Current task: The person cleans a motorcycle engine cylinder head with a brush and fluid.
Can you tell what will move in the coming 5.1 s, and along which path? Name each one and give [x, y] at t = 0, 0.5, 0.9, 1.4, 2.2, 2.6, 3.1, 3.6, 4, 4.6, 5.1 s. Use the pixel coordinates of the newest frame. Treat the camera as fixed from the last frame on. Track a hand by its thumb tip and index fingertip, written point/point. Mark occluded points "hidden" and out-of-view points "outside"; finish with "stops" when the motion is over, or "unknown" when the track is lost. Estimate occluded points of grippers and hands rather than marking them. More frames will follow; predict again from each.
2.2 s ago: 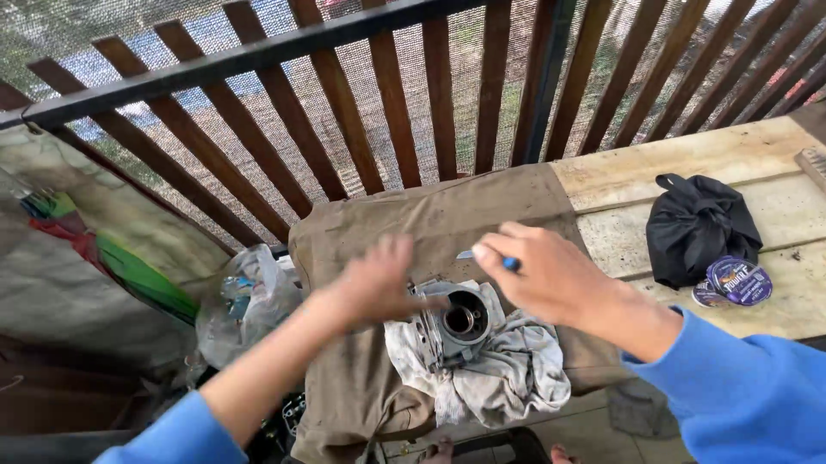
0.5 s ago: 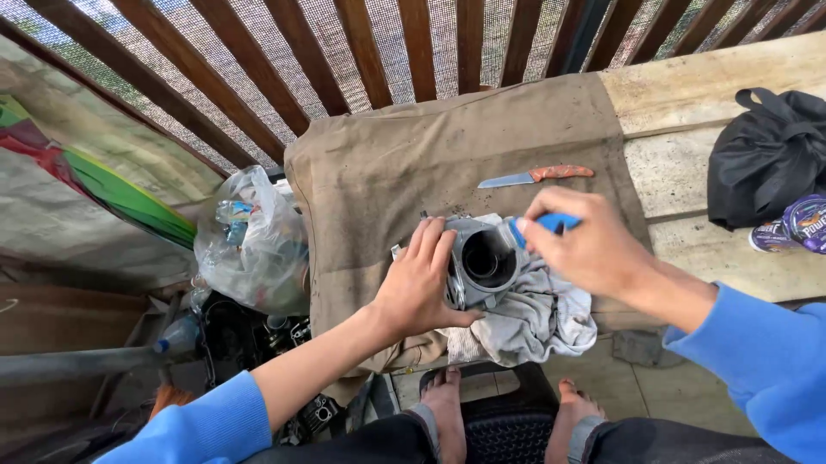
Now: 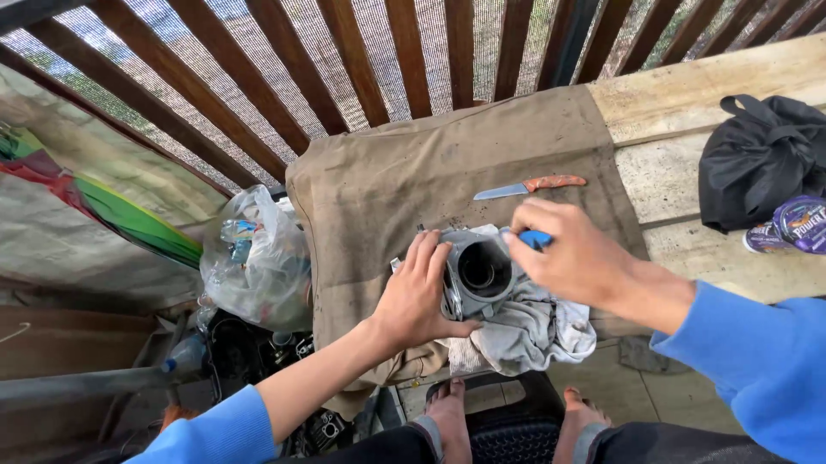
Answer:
grey metal engine cylinder head: [475, 273] [473, 285] [489, 245] [480, 234] [448, 206] [433, 193] [434, 199] stops
blue-handled paintbrush: [523, 240] [529, 247] [529, 256] [536, 232] [546, 298] [522, 238] [496, 248] stops
dirty white rag: [532, 325] [532, 325] [532, 325] [532, 325] [527, 301] [523, 315] stops
left hand: [473, 330]/[441, 243] [444, 306]/[442, 250] [483, 227]/[459, 224] [453, 207]/[426, 224] [407, 178]/[405, 217] [387, 190]/[393, 215] [393, 192]/[400, 225] [395, 196]/[403, 235] stops
right hand: [498, 257]/[509, 258] [517, 249]/[519, 246] [530, 266]/[531, 251] [532, 237]/[536, 236] [554, 310]/[544, 298] [528, 266]/[526, 252] [535, 287]/[494, 268] [544, 287]/[500, 265] [537, 290]/[501, 267] [532, 288]/[499, 265] [527, 287]/[498, 266]

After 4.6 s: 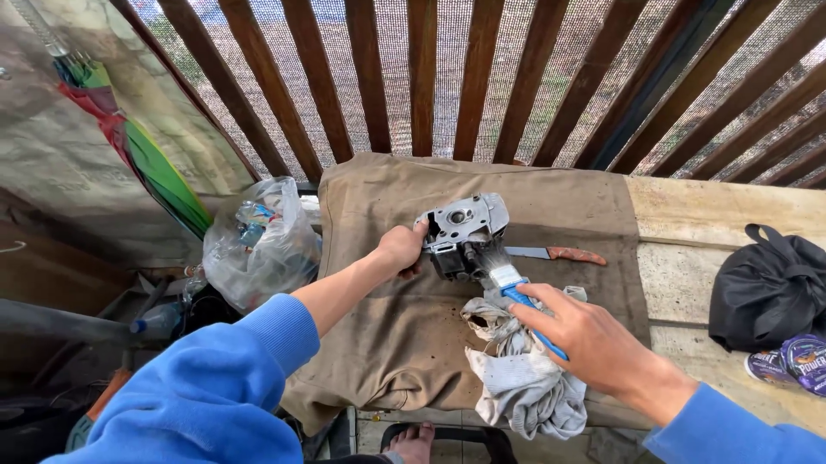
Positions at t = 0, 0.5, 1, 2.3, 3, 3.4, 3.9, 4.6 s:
grey metal engine cylinder head: [465, 235] [465, 234] [464, 234] [470, 237] [481, 251] [482, 251] [483, 260] [476, 256]
blue-handled paintbrush: [518, 295] [516, 293] [518, 291] [514, 313] [561, 272] [564, 269] [571, 263] [490, 222]
left hand: [426, 218]/[420, 257] [426, 217]/[419, 254] [426, 216]/[419, 254] [433, 220]/[420, 258] [447, 232]/[435, 208] [474, 292]/[455, 212] [432, 313]/[470, 221] [451, 306]/[449, 210]
right hand: [543, 339]/[518, 308] [538, 336]/[516, 308] [541, 336]/[517, 308] [527, 343]/[516, 323] [552, 301]/[550, 296] [562, 273]/[559, 268] [568, 272]/[565, 262] [486, 233]/[494, 233]

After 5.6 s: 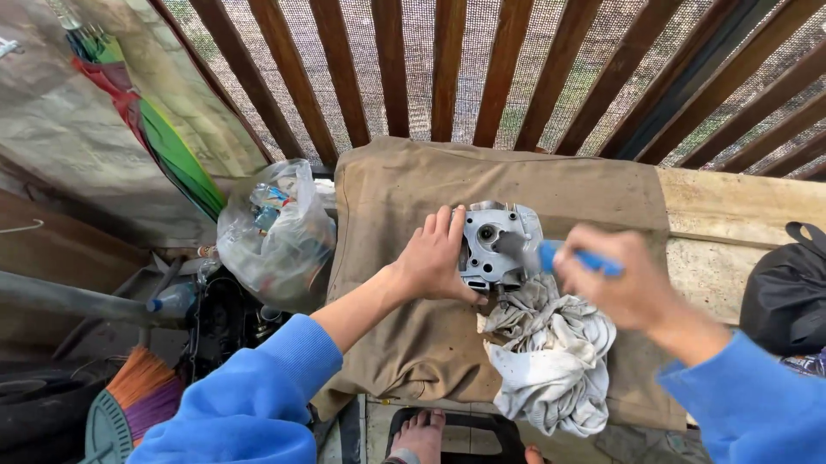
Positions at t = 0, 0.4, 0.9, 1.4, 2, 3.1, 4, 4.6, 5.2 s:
grey metal engine cylinder head: [497, 247] [500, 248] [499, 247] [501, 248] [501, 245] [497, 246] [500, 250] [512, 278] [511, 283]
blue-handled paintbrush: [558, 256] [556, 309] [559, 307] [559, 309] [581, 322] [564, 278] [572, 312] [579, 276] [552, 302]
left hand: [480, 303]/[457, 206] [480, 304]/[458, 206] [480, 304]/[457, 207] [479, 301]/[457, 205] [479, 302]/[457, 206] [480, 302]/[455, 205] [467, 302]/[460, 207] [473, 322]/[481, 227] [471, 324]/[478, 235]
right hand: [560, 266]/[563, 274] [561, 316]/[570, 316] [564, 317]/[574, 316] [564, 318]/[577, 316] [565, 324]/[576, 323] [565, 309]/[567, 300] [575, 318]/[583, 324] [577, 300]/[582, 304] [552, 323]/[553, 312]

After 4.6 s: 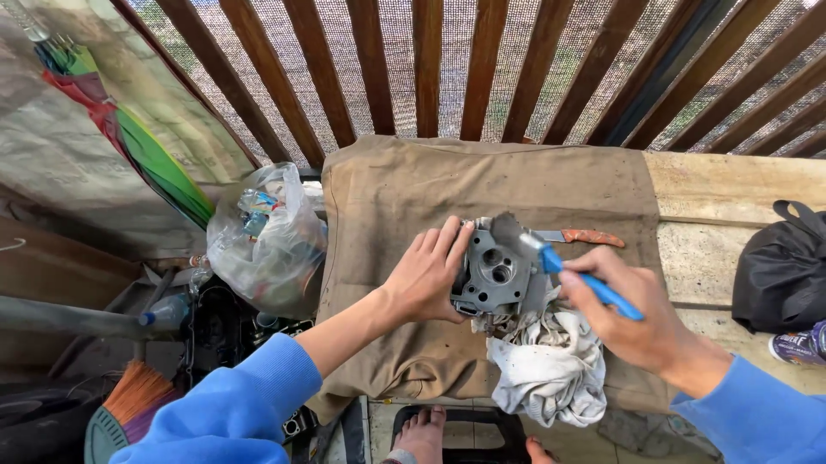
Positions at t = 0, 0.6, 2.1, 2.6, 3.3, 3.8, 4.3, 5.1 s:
grey metal engine cylinder head: [497, 271] [497, 276] [490, 266] [487, 264] [489, 275] [491, 269] [492, 263] [486, 247]
blue-handled paintbrush: [560, 266] [534, 293] [517, 256] [505, 242] [505, 255] [511, 257] [508, 266] [515, 242]
left hand: [461, 317]/[464, 222] [459, 319]/[461, 230] [465, 320]/[456, 222] [466, 320]/[455, 219] [461, 325]/[464, 230] [465, 323]/[462, 227] [468, 321]/[459, 221] [466, 303]/[443, 207]
right hand: [559, 290]/[564, 293] [535, 314]/[536, 302] [509, 264]/[509, 240] [533, 271]/[536, 269] [548, 289]/[548, 283] [544, 292]/[540, 289] [543, 287]/[535, 277] [537, 254]/[536, 249]

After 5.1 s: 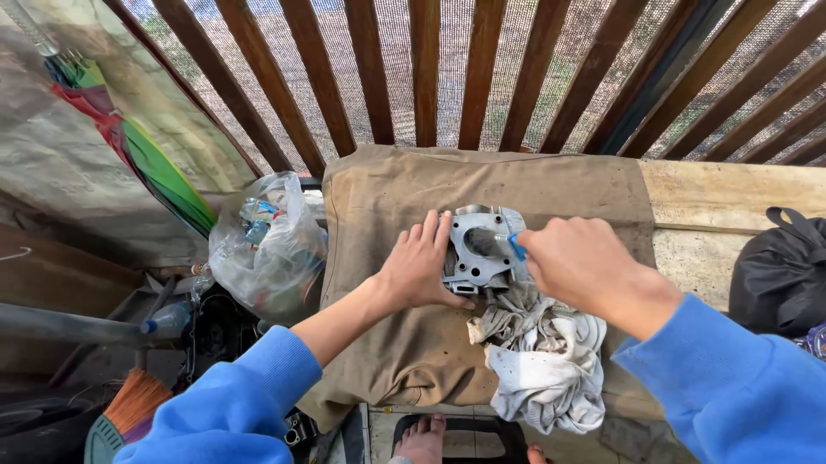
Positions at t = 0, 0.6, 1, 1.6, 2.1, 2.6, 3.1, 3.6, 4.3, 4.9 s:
blue-handled paintbrush: [515, 245] [521, 247] [523, 244] [525, 261] [507, 253] [531, 221] [542, 238] [539, 235] [528, 256] [530, 231]
left hand: [466, 306]/[443, 210] [484, 291]/[509, 307] [494, 290]/[506, 308] [441, 287]/[449, 310] [457, 246]/[419, 215] [468, 308]/[446, 208] [462, 306]/[447, 210] stops
right hand: [537, 257]/[536, 252] [537, 263]/[544, 259] [538, 261]/[547, 257] [552, 269]/[549, 259] [531, 272]/[530, 261] [539, 258]/[528, 246] [544, 255]/[539, 249] [538, 250]/[538, 240] [547, 247]/[542, 239] [552, 249]/[550, 241]

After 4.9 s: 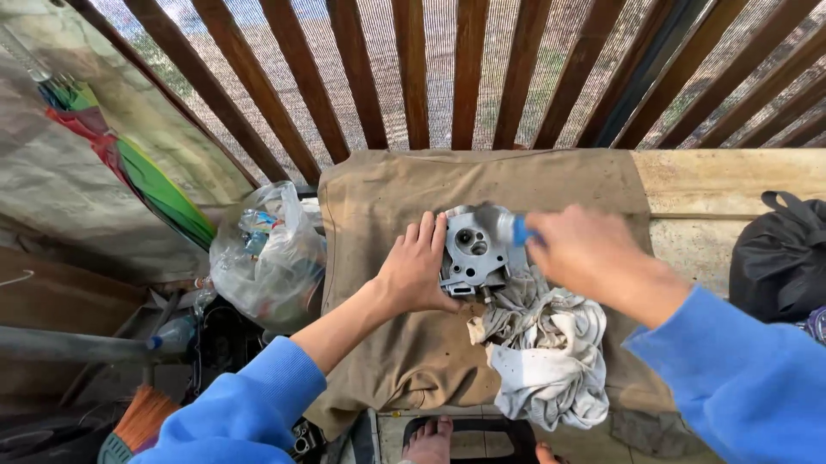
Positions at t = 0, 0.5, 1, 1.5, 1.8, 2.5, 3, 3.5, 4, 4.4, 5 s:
grey metal engine cylinder head: [479, 250] [478, 250] [476, 254] [481, 250] [485, 250] [479, 250] [473, 256] [478, 257] [456, 260] stops
blue-handled paintbrush: [519, 229] [525, 228] [508, 234] [523, 231] [527, 237] [508, 249] [495, 219] [492, 222] [479, 235] [466, 241] [489, 251]
left hand: [456, 307]/[438, 212] [457, 309]/[438, 212] [457, 313]/[445, 215] [457, 312]/[444, 213] [456, 308]/[446, 214] [459, 310]/[447, 215] [431, 296]/[445, 218] [458, 304]/[444, 212] [450, 275]/[442, 222] [444, 214]/[425, 195] [465, 202]/[446, 203]
right hand: [541, 247]/[540, 239] [540, 259]/[535, 247] [525, 263]/[524, 252] [543, 261]/[537, 251] [533, 238]/[538, 229] [503, 248]/[507, 247] [484, 227]/[490, 226] [486, 221]/[496, 225] [471, 243]/[473, 236] [459, 247]/[461, 239] [489, 257]/[492, 243]

